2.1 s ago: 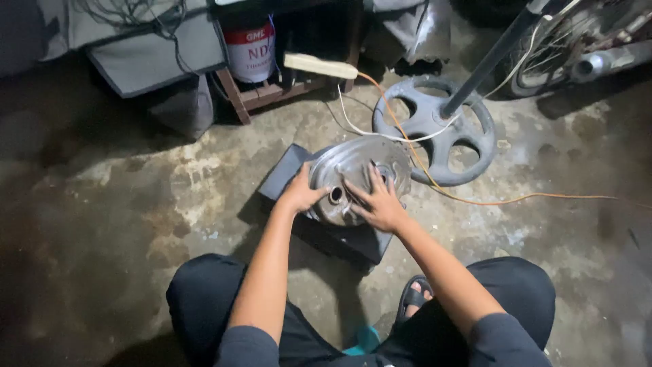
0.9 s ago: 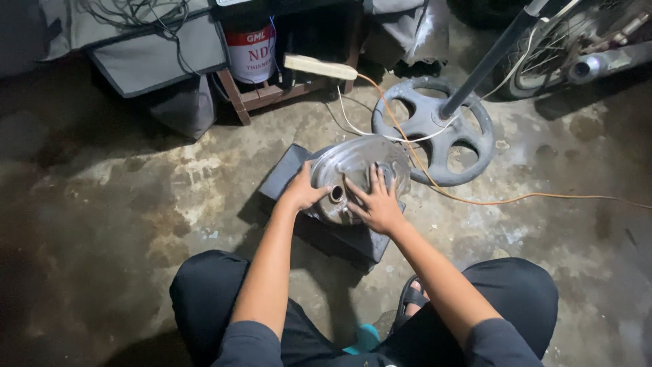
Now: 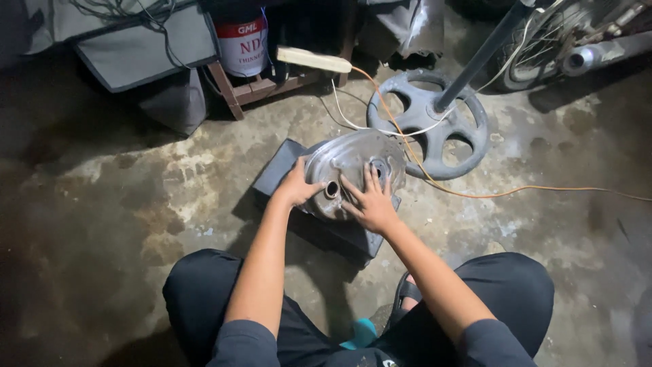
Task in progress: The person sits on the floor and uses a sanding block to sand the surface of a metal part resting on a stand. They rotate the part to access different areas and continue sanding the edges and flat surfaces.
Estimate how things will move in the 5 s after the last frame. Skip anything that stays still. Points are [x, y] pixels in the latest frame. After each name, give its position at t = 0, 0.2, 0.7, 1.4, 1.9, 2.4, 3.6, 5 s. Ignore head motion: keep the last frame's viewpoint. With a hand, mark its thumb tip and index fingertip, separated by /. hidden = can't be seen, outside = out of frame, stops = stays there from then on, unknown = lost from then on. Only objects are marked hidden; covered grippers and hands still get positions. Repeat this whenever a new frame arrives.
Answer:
dark sheet of sandpaper: hidden hidden hidden hidden hidden [353, 211] [348, 203] [345, 186]
left hand: [326, 183]/[311, 159] [326, 184]/[312, 159] [326, 185]/[308, 161] [324, 188]/[308, 162] [326, 187]/[307, 162] [324, 185]/[306, 162] [317, 155]/[305, 156] [320, 157]/[308, 161]
right hand: [341, 205]/[341, 177] [336, 197]/[337, 171] [342, 205]/[341, 179] [339, 204]/[339, 177] [341, 210]/[343, 181] [332, 227]/[344, 195] [342, 225]/[339, 180] [339, 190]/[335, 179]

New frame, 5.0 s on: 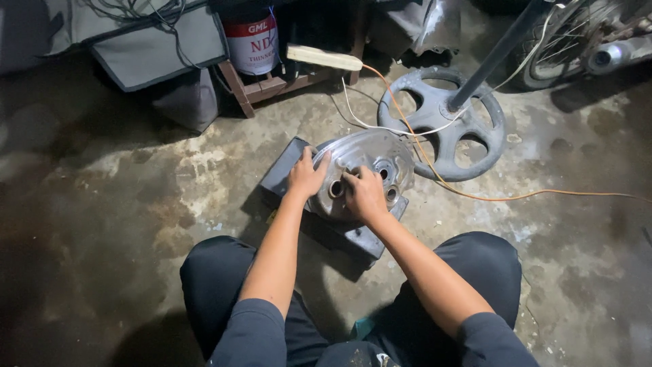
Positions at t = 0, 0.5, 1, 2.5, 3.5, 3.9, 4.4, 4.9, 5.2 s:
dark sheet of sandpaper: [352, 183] [348, 183] [358, 189] [364, 192] [352, 178] [358, 187] [355, 177] [361, 189] [358, 180]
right hand: [347, 187]/[343, 176] [343, 180]/[340, 171] [351, 181]/[352, 181] [359, 185]/[358, 181] [346, 176]/[345, 171] [355, 178]/[353, 173] [353, 175]/[349, 171] [357, 183]/[356, 179] [355, 179]/[352, 174]

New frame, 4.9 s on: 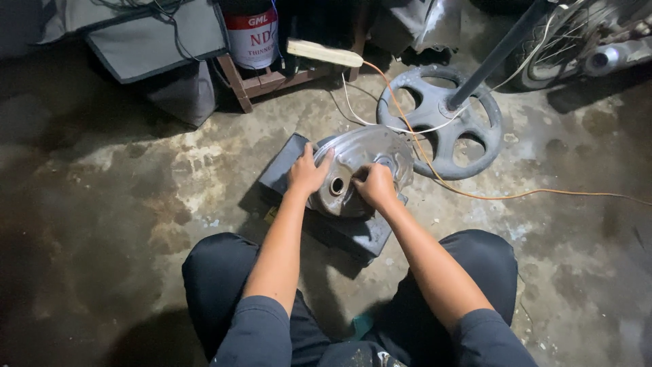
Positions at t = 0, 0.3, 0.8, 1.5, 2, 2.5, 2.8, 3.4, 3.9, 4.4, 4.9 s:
dark sheet of sandpaper: [360, 188] [357, 179] [361, 189] [360, 189] [360, 190] [362, 191] [357, 183] [360, 183] [361, 189] [356, 174] [358, 182]

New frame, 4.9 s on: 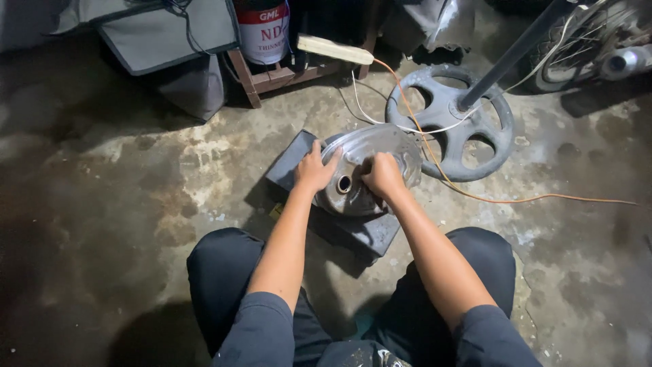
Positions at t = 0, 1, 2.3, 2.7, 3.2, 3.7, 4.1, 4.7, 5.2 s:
dark sheet of sandpaper: [365, 176] [367, 176] [359, 164] [368, 181] [363, 167] [361, 165] [358, 167] [361, 166] [367, 184]
right hand: [366, 175]/[363, 172] [365, 176]/[363, 171] [355, 166]/[355, 161] [364, 179]/[364, 174] [357, 168]/[359, 163] [358, 168]/[358, 160] [352, 166]/[355, 159] [361, 168]/[359, 162] [359, 181]/[364, 177]

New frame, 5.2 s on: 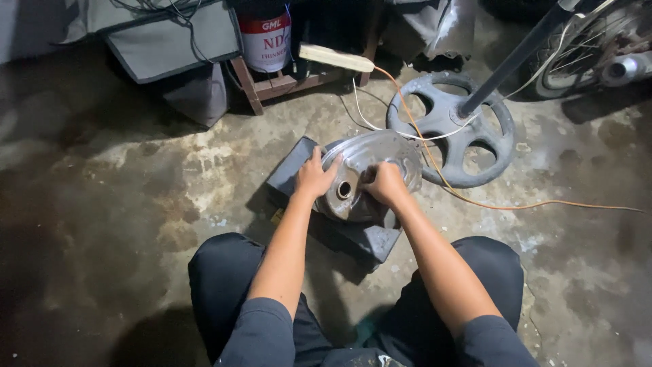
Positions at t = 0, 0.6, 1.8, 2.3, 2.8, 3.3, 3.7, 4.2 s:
dark sheet of sandpaper: [371, 191] [364, 174] [366, 179] [369, 187] [364, 173] [367, 223] [366, 184] [374, 211]
right hand: [363, 187]/[367, 183] [359, 174]/[362, 170] [364, 178]/[363, 173] [362, 183]/[368, 177] [357, 172]/[360, 166] [362, 200]/[362, 202] [360, 181]/[360, 179] [363, 191]/[364, 191]

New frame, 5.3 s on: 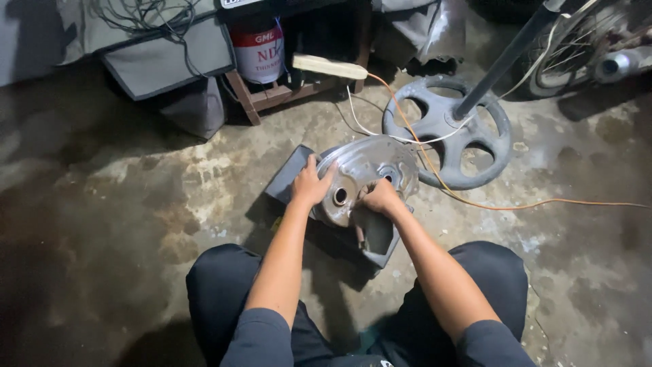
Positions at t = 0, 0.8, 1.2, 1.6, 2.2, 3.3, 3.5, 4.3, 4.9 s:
dark sheet of sandpaper: [372, 220] [368, 226] [365, 181] [371, 218] [359, 175] [355, 174] [345, 179] [373, 215] [356, 176]
right hand: [362, 195]/[361, 198] [365, 201]/[364, 203] [357, 180]/[358, 178] [364, 193]/[365, 194] [354, 178]/[355, 172] [352, 177]/[351, 171] [350, 179]/[343, 170] [357, 200]/[363, 196] [356, 179]/[352, 170]

